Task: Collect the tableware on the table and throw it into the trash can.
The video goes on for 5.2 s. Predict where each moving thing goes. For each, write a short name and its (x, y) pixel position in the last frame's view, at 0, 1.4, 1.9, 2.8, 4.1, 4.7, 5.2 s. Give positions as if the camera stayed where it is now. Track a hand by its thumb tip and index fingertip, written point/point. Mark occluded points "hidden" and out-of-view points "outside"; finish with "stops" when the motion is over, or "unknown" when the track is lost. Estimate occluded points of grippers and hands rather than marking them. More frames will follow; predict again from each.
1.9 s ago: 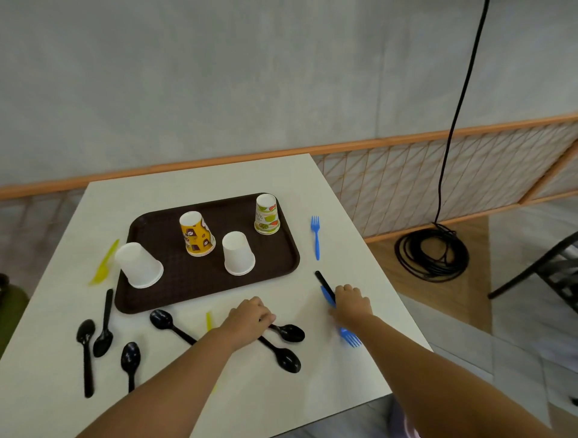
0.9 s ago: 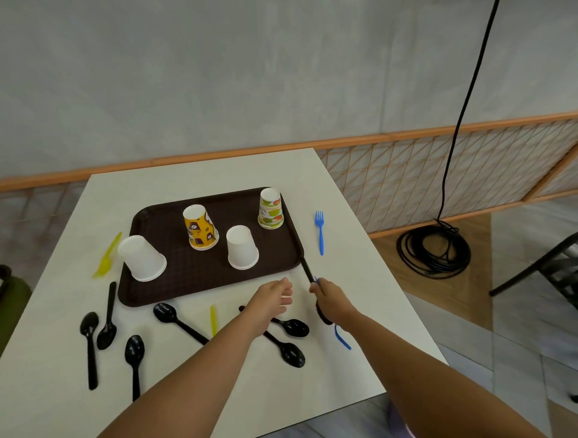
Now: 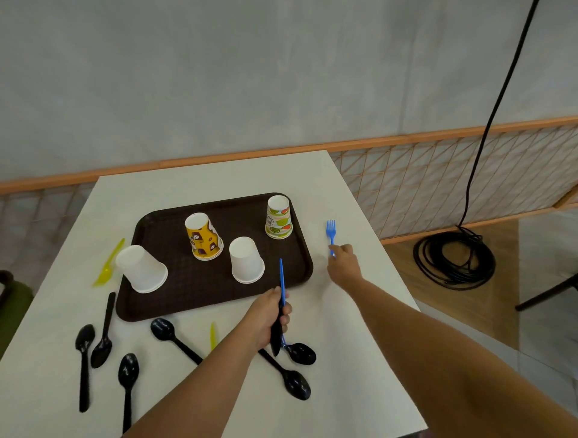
black plastic spoon: (276, 329) (231, 374) (235, 384) (398, 426) outside hidden hidden
blue plastic fork: (283, 294) (230, 340) (235, 348) (409, 414) outside hidden hidden
blue plastic fork: (331, 238) (271, 324) (277, 338) (463, 395) outside hidden hidden
black plastic spoon: (289, 349) (272, 342) (284, 331) (451, 430) outside hidden hidden
black plastic spoon: (281, 369) (276, 364) (287, 335) outside outside hidden hidden
left hand: (278, 290)/(288, 298) (221, 327)/(245, 338) (232, 329)/(252, 349) (417, 385)/(428, 410) outside outside outside
right hand: (330, 255)/(331, 247) (264, 369)/(278, 333) (305, 343)/(301, 329) (437, 408)/(432, 417) outside outside outside

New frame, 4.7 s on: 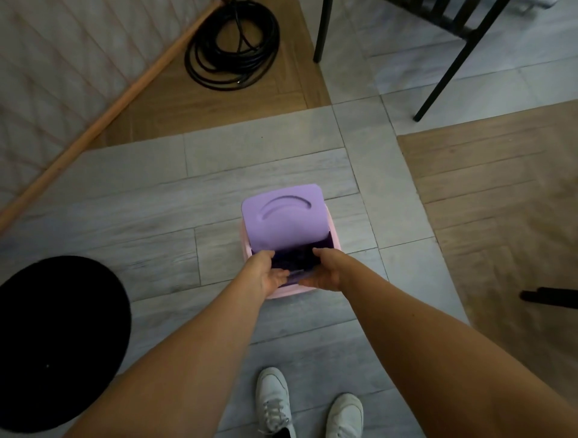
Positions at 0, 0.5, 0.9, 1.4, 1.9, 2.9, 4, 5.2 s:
left hand: (279, 254)/(280, 256) (271, 239)/(277, 240) (254, 206)/(257, 213) unknown
right hand: (311, 254)/(299, 258) (314, 254)/(309, 259) (289, 249)/(292, 266) unknown

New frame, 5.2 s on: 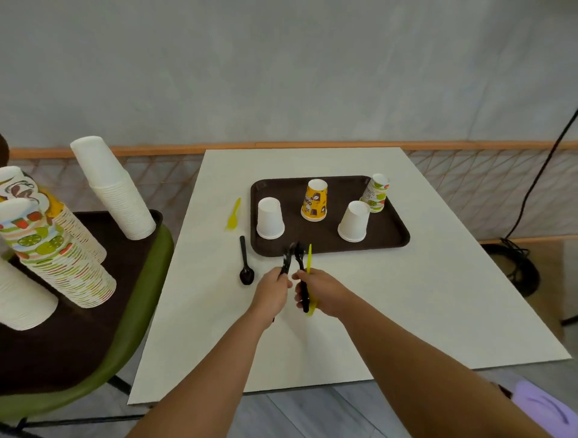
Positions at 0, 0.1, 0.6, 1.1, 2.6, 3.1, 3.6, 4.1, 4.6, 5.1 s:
black plastic spoon: (303, 278) (319, 279) (478, 309) outside hidden hidden hidden hidden hidden hidden
yellow plastic fork: (310, 278) (324, 280) (484, 304) outside hidden hidden hidden hidden hidden hidden
black plastic spoon: (285, 268) (310, 270) (508, 325) outside hidden hidden hidden hidden hidden hidden
black plastic spoon: (286, 266) (309, 268) (469, 314) outside hidden hidden hidden hidden hidden hidden
left hand: (282, 276)/(292, 277) (303, 277)/(315, 277) (475, 320)/(486, 323) outside (530, 428)/(526, 431) (577, 413)/outside outside outside (363, 293)/(370, 300) (250, 263)/(256, 266)
right hand: (297, 273)/(292, 280) (314, 264)/(305, 278) (469, 300)/(458, 306) outside outside outside outside outside (450, 321)/(444, 323) (324, 277)/(323, 281)

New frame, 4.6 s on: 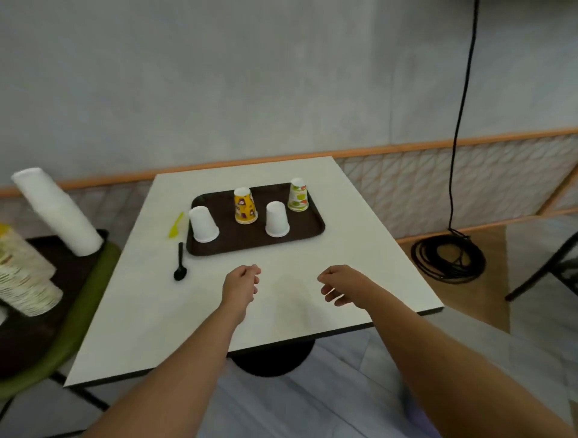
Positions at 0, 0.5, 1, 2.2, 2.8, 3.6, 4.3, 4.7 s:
black plastic spoon: (180, 262) (180, 262) (180, 262) (187, 269) (194, 246) (371, 287) (545, 360) (535, 375)
yellow plastic fork: (176, 226) (176, 226) (176, 226) (162, 236) (176, 227) (365, 279) (535, 353) (526, 365)
left hand: (253, 267)/(260, 272) (168, 258)/(174, 260) (150, 243)/(153, 246) (162, 245)/(165, 238) (175, 234)/(181, 237) (366, 275)/(371, 275) (535, 355)/(551, 361) (519, 374)/(528, 377)
right hand: (321, 279)/(319, 283) (230, 261)/(231, 265) (188, 256)/(184, 258) (190, 270)/(183, 258) (192, 245)/(189, 249) (364, 282)/(356, 284) (534, 362)/(523, 358) (523, 377)/(523, 371)

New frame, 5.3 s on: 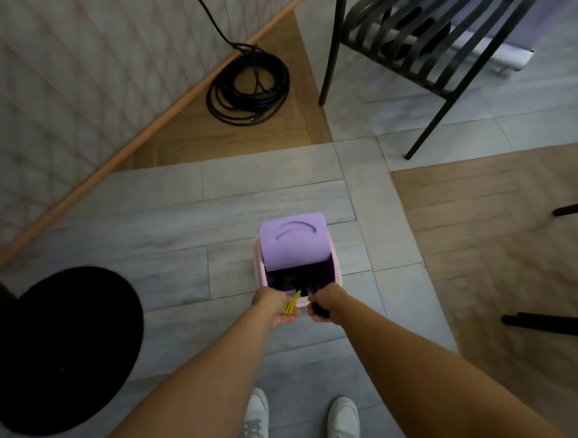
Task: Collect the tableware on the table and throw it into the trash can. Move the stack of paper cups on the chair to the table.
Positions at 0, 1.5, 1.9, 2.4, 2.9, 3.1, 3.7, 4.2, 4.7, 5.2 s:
left hand: (287, 303)/(291, 303) (155, 94)/(176, 116) unknown
right hand: (312, 302)/(313, 301) (206, 199)/(213, 205) unknown

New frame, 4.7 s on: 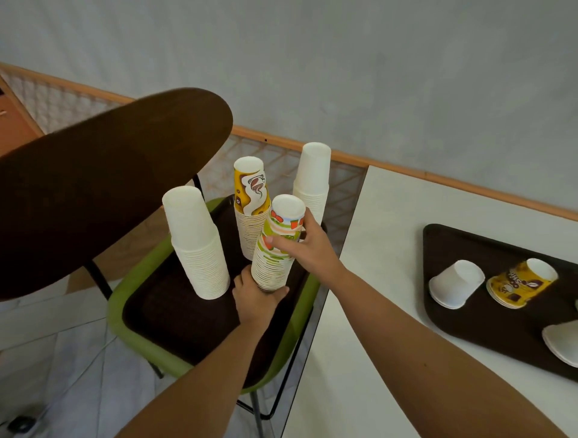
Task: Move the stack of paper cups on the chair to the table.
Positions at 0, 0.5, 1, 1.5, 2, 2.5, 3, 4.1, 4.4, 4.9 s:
stack of green fruit-patterned paper cups: (277, 243) (285, 239) (357, 233) (409, 251) (413, 221) (420, 204) stops
left hand: (288, 289)/(250, 266) (293, 288)/(255, 265) (365, 289)/(326, 260) (411, 300)/(380, 273) (405, 266)/(385, 240) (407, 246)/(390, 224) (389, 243)/(379, 224) (326, 235)/(287, 218) (323, 234)/(290, 218) (321, 240)/(291, 220)
right hand: (267, 238)/(282, 209) (276, 233)/(290, 203) (353, 223)/(364, 194) (409, 245)/(416, 218) (409, 216)/(419, 194) (416, 197)/(429, 180) (424, 167)/(456, 150) (301, 169)/(316, 147) (312, 170)/(326, 148) (319, 170)/(332, 150)

